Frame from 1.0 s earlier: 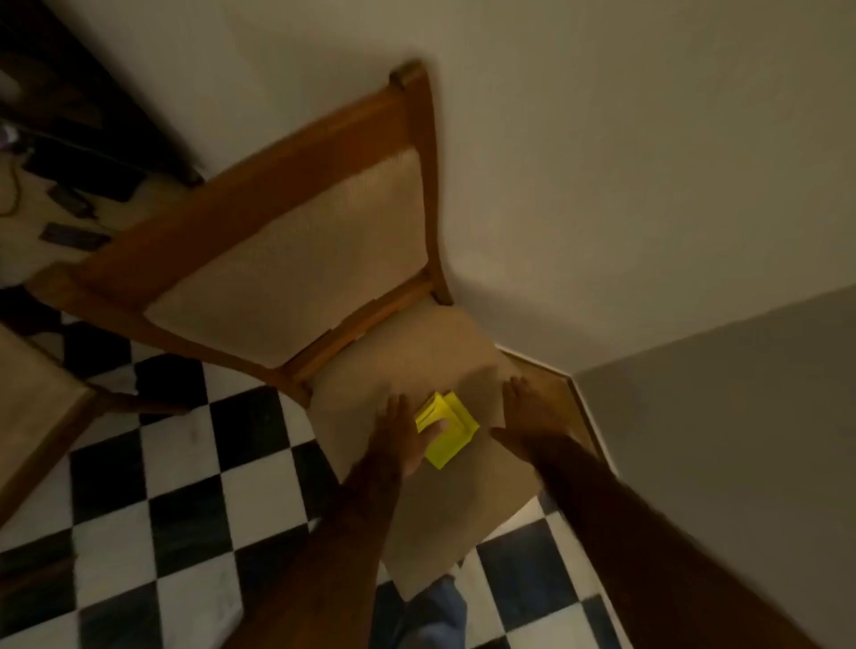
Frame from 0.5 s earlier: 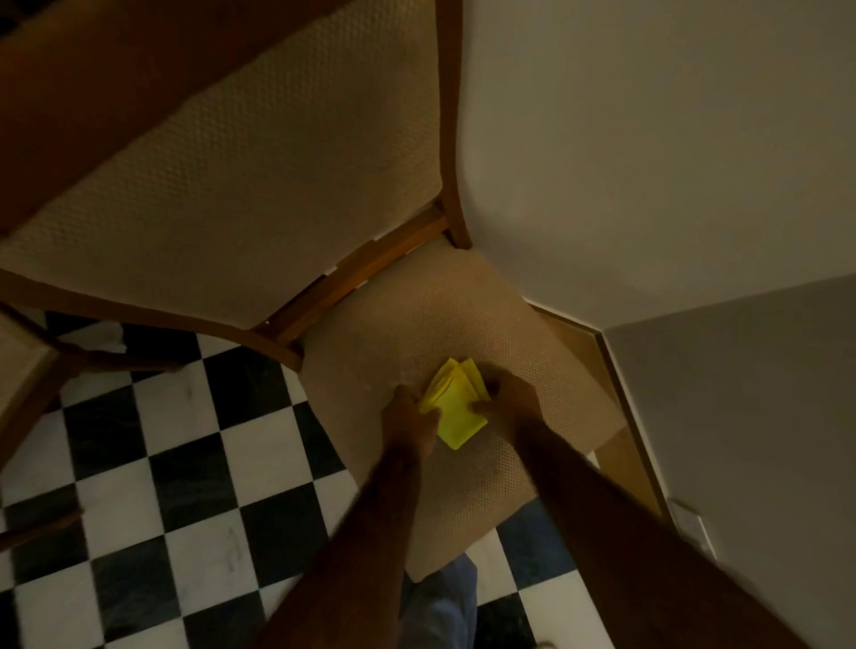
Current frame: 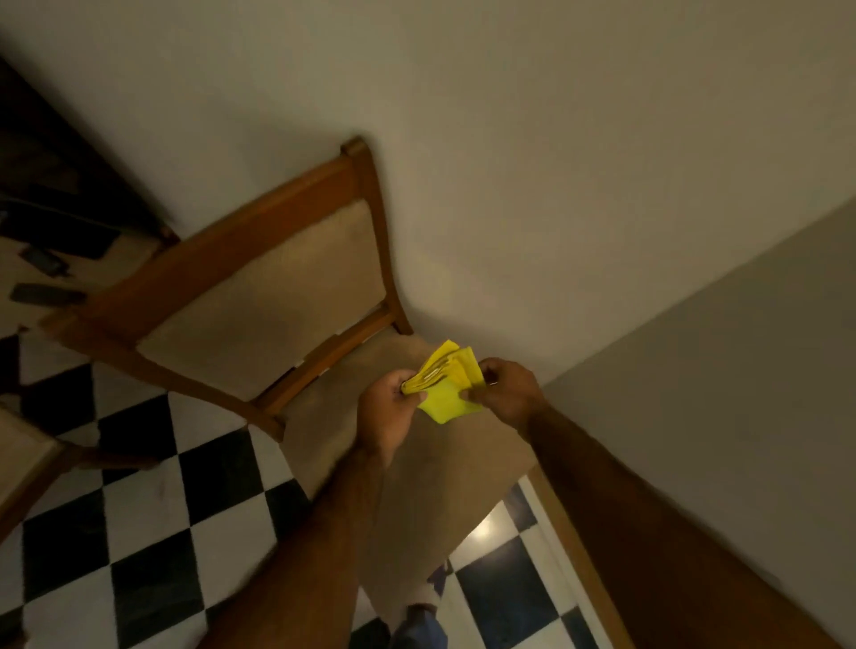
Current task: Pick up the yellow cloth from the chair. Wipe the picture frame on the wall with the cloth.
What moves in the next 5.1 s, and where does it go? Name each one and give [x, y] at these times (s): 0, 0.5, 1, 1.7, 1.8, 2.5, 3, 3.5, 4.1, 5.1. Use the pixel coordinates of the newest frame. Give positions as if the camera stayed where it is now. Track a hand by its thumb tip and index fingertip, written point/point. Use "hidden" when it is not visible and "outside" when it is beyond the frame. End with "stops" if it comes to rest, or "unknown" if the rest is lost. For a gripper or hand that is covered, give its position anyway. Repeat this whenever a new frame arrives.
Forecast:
folded yellow cloth: [447, 383] outside hidden hidden hidden hidden hidden hidden hidden hidden
left hand: [424, 399]/[421, 382] [796, 289]/[781, 258] unknown
right hand: [462, 397]/[473, 388] outside unknown

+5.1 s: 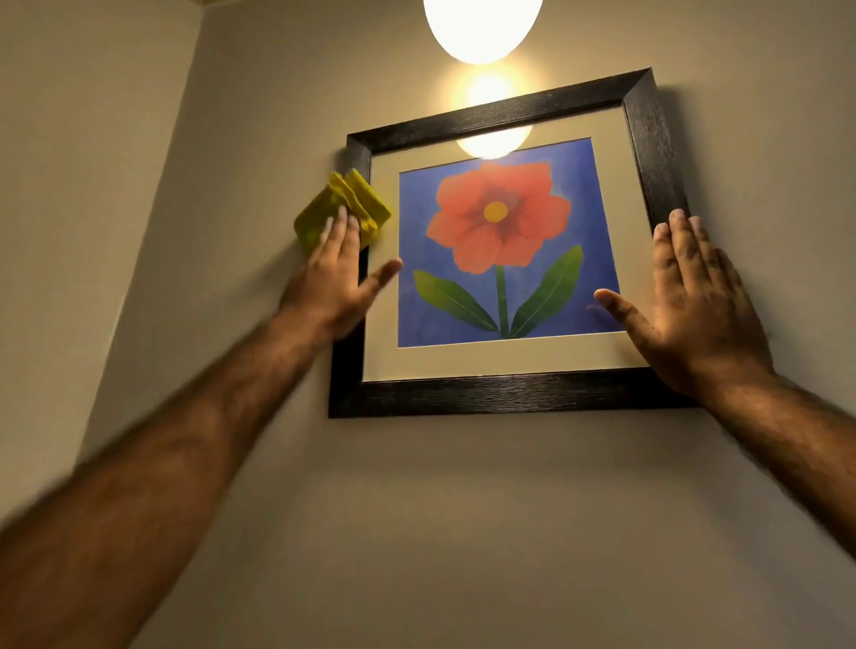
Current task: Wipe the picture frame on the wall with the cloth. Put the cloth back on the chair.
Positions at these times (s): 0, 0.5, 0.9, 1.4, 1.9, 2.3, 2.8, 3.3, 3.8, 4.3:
folded yellow cloth: [342, 213] [338, 282] [338, 292] [340, 232] [344, 308] [339, 312] [331, 319] [236, 384] outside hidden
left hand: [394, 254]/[346, 212] [392, 350]/[347, 290] [388, 360]/[345, 299] [402, 299]/[346, 244] [333, 311]/[331, 276] [334, 316]/[303, 310] [323, 322]/[292, 306] [221, 385]/[208, 372] outside unknown
right hand: [606, 291]/[672, 224] [606, 293]/[674, 225] [605, 292]/[674, 224] [604, 293]/[672, 225] [606, 292]/[675, 225] [605, 292]/[672, 225] [608, 289]/[673, 227] [239, 400]/[301, 383] outside outside

